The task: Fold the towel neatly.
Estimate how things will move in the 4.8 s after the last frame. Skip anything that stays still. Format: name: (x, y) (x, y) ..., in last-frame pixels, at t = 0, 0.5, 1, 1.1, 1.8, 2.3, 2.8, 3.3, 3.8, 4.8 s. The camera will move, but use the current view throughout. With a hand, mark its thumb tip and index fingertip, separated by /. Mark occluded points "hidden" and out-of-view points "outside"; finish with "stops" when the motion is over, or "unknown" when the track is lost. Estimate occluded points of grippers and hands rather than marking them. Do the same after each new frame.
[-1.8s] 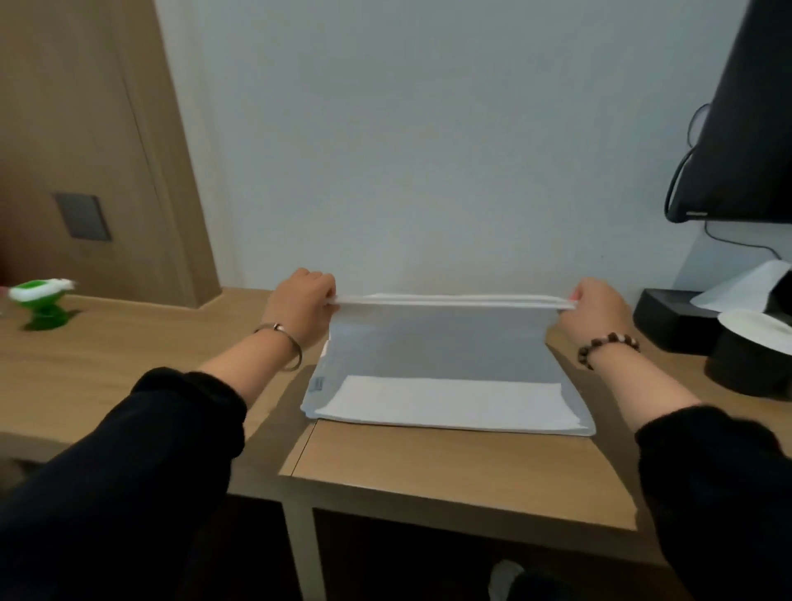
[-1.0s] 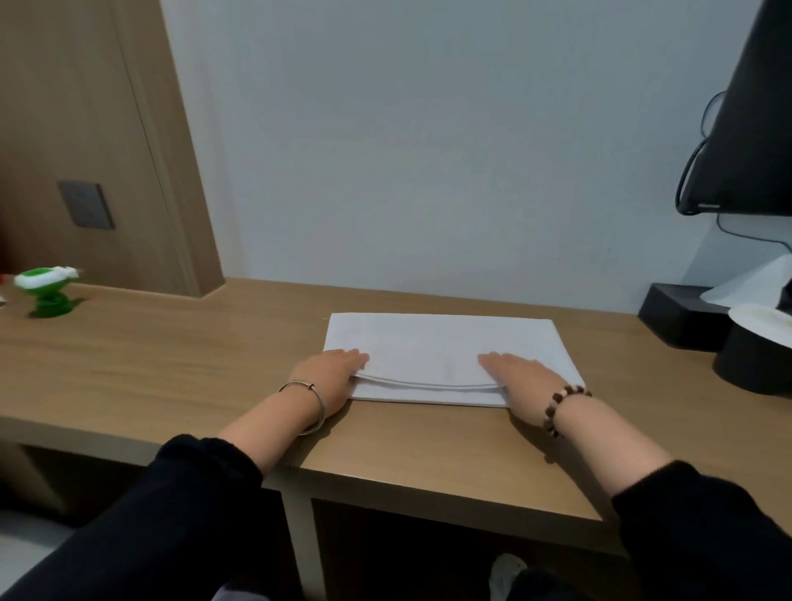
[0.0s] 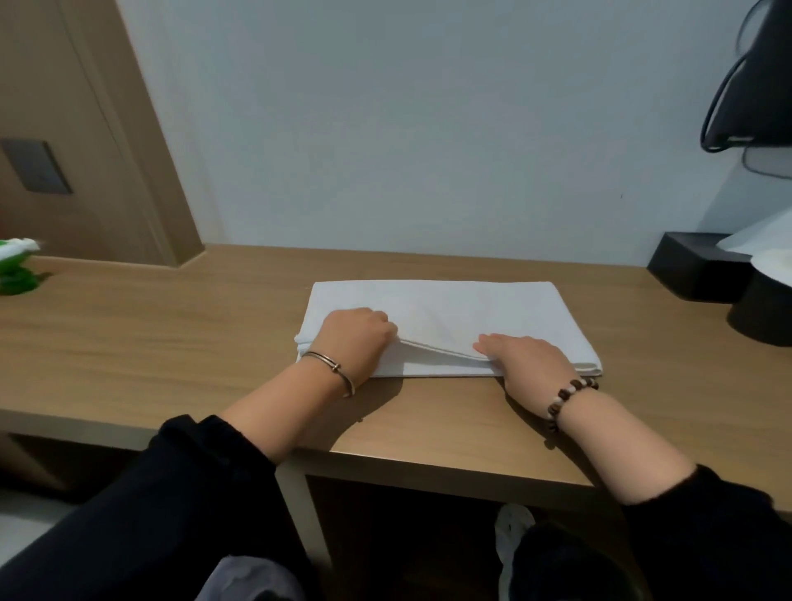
white folded towel: (443, 326) (443, 329) (442, 329) (441, 327) (429, 316) (388, 308) (388, 307) (387, 310) (390, 329) (449, 332)
left hand: (368, 344)/(379, 341) (371, 382)/(375, 380) (399, 370)/(380, 389) (397, 360)/(381, 376) (436, 352)/(435, 352) (446, 363)/(446, 353) (463, 356)/(461, 355) (449, 359)/(445, 362) (419, 325)/(420, 301) (401, 321)/(384, 310)
right hand: (500, 352)/(470, 333) (509, 353)/(483, 344) (490, 352)/(496, 362) (473, 352)/(478, 362) (584, 347)/(561, 351) (479, 365)/(478, 363) (480, 372)/(488, 364) (483, 366)/(477, 374) (461, 334)/(472, 317) (478, 303)/(491, 285)

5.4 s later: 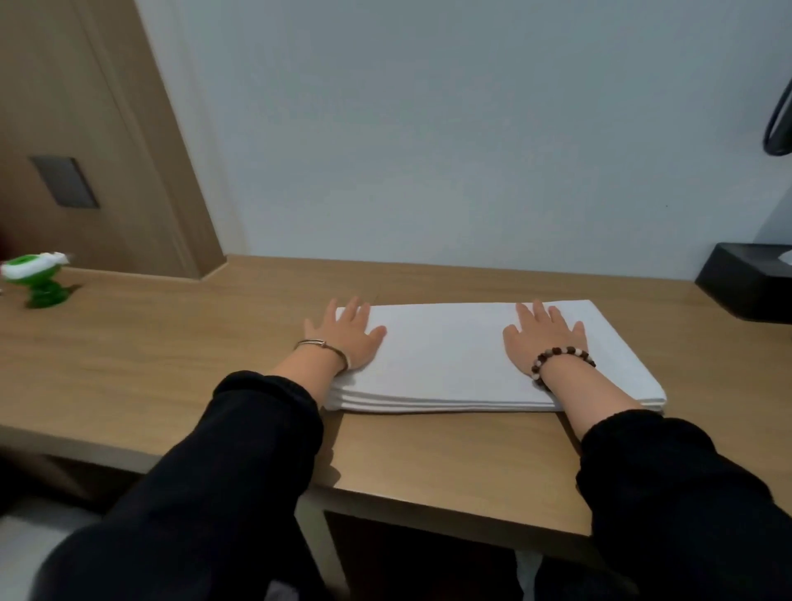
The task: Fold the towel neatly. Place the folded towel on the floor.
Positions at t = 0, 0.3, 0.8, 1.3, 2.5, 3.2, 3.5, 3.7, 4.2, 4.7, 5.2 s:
white folded towel: (476, 353) (479, 353) (486, 355) (481, 356) (463, 364) (468, 378) (459, 370) (379, 347) outside hidden hidden
left hand: (380, 325)/(366, 302) (384, 364)/(376, 361) (377, 401)/(372, 402) (386, 403)/(371, 401) (403, 315)/(404, 299) (413, 335)/(412, 330) (393, 323)/(401, 322) (305, 316)/(302, 320) outside unknown
right hand: (514, 324)/(521, 302) (490, 329)/(490, 305) (443, 369)/(440, 339) (433, 382)/(433, 352) (485, 319)/(485, 300) (478, 335)/(476, 326) (470, 334)/(478, 322) (412, 292)/(411, 298) outside unknown

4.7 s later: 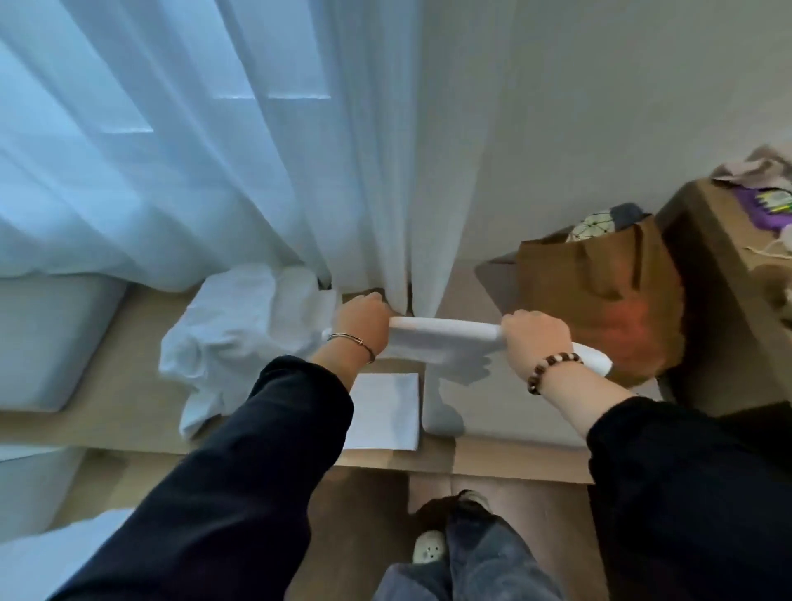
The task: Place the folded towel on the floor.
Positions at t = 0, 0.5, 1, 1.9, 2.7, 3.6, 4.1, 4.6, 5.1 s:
white folded towel: (455, 344) (333, 350) (324, 392) (348, 409) stops
left hand: (374, 320)/(379, 317) (266, 347)/(264, 349) (255, 386)/(255, 383) (280, 397)/(278, 398) (277, 405)/(270, 395) (320, 416)/(328, 395) (275, 423)/(273, 417) (272, 427)/(274, 412) (315, 415)/(318, 393)
right hand: (516, 329)/(507, 329) (418, 336)/(421, 335) (384, 367)/(407, 372) (410, 380)/(415, 391) (408, 391)/(419, 382) (365, 415)/(374, 389) (338, 425)/(334, 395) (327, 420)/(329, 395) (330, 409)/(339, 387)

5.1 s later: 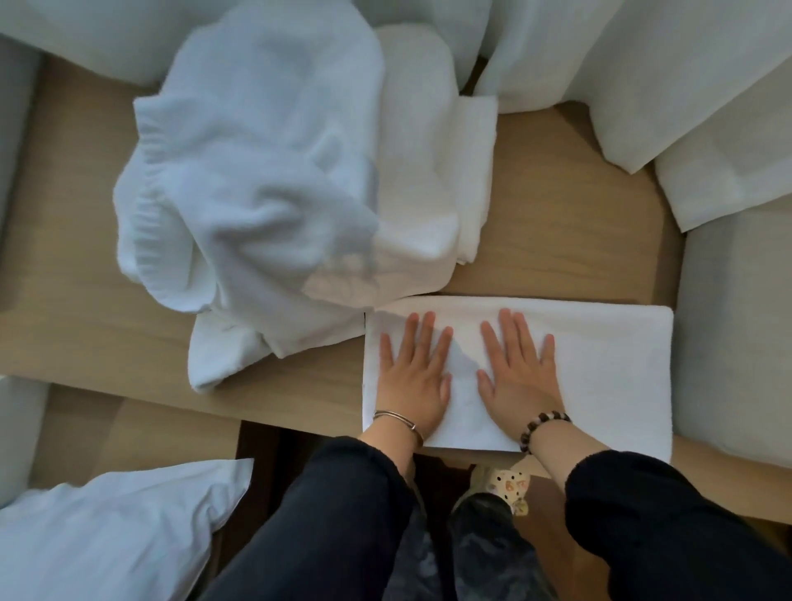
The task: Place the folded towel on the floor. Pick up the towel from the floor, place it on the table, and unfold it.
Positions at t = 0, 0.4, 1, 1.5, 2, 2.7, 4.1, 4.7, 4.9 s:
white towel with small label: (260, 186) (260, 186) (260, 186) (263, 170) outside hidden hidden hidden hidden
left hand: (446, 370)/(445, 324) (440, 330)/(470, 263) (179, 192)/(142, 137) (157, 184)/(172, 147) unknown
right hand: (481, 365)/(491, 318) (534, 304)/(551, 250) (225, 180)/(266, 99) (268, 200)/(269, 186) unknown

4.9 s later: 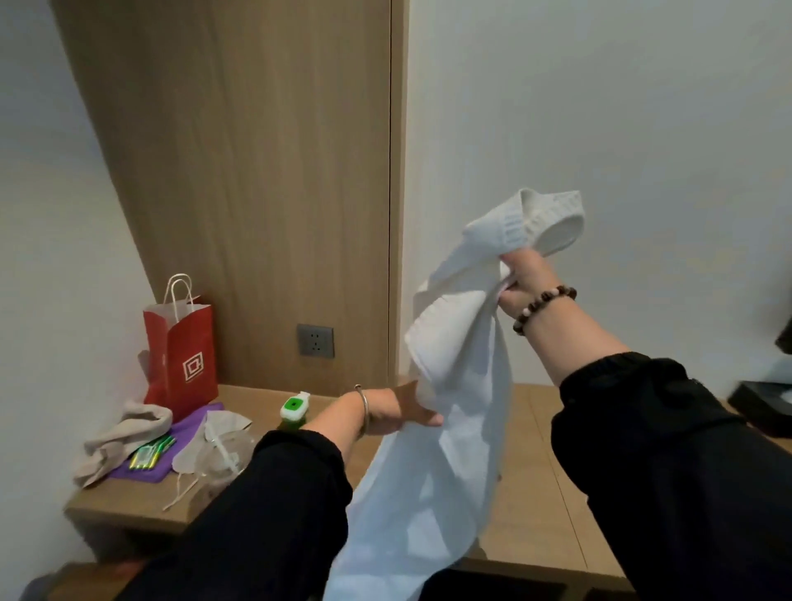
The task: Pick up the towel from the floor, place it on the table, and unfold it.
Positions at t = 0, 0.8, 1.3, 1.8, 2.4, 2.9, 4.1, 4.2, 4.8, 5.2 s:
white towel with small label: (448, 415) (523, 396) (517, 408) (517, 411) (559, 436) (581, 474) (554, 486) (554, 488) (590, 500) (590, 500)
left hand: (451, 436)/(458, 397) (526, 347)/(525, 332) (523, 450)/(511, 431) (518, 439)/(511, 426) (531, 460)/(532, 453) (591, 471)/(574, 463) (608, 465)/(587, 441) (611, 467)/(588, 443) (618, 454)/(602, 441) (629, 466)/(617, 442)
right hand: (478, 252)/(483, 243) (650, 354)/(666, 376) (571, 419)/(576, 406) (569, 430)/(563, 421) (629, 443)/(620, 445) (636, 480)/(639, 490) (641, 438)/(621, 417) (670, 427)/(666, 395) (653, 461)/(651, 458) (642, 422)/(633, 406)

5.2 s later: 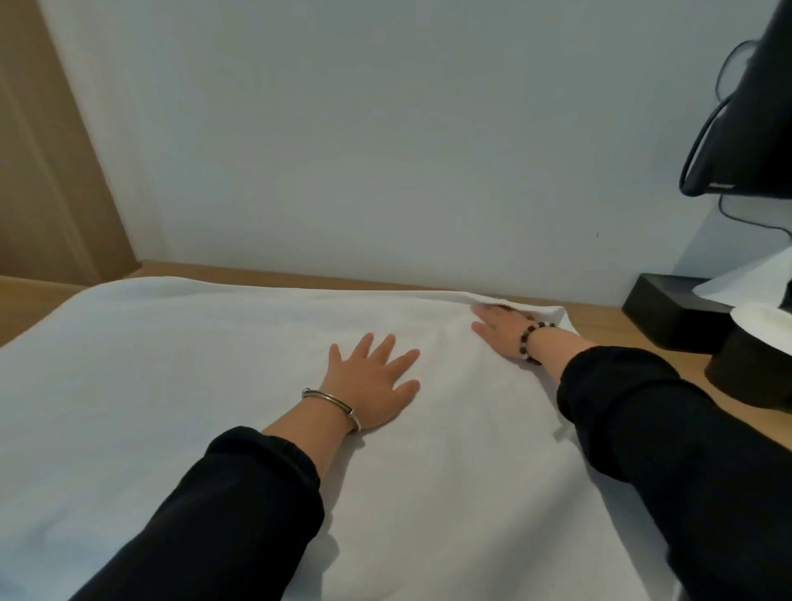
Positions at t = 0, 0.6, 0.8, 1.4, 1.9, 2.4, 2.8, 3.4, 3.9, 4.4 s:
left hand: (416, 378)/(417, 344) (430, 369)/(436, 339) (424, 353)/(417, 315) (361, 405)/(355, 367) (335, 404)/(334, 394) (108, 414)/(98, 379) (144, 392)/(142, 360) (123, 363)/(107, 339) (125, 360)/(110, 336) (128, 359)/(112, 335)
right hand: (475, 322)/(477, 304) (464, 331)/(478, 308) (475, 345)/(493, 327) (551, 421)/(563, 390) (508, 452)/(521, 396) (238, 396)/(246, 371) (277, 351)/(297, 339) (168, 333)/(171, 310) (192, 267)/(206, 272) (196, 272)/(194, 230)

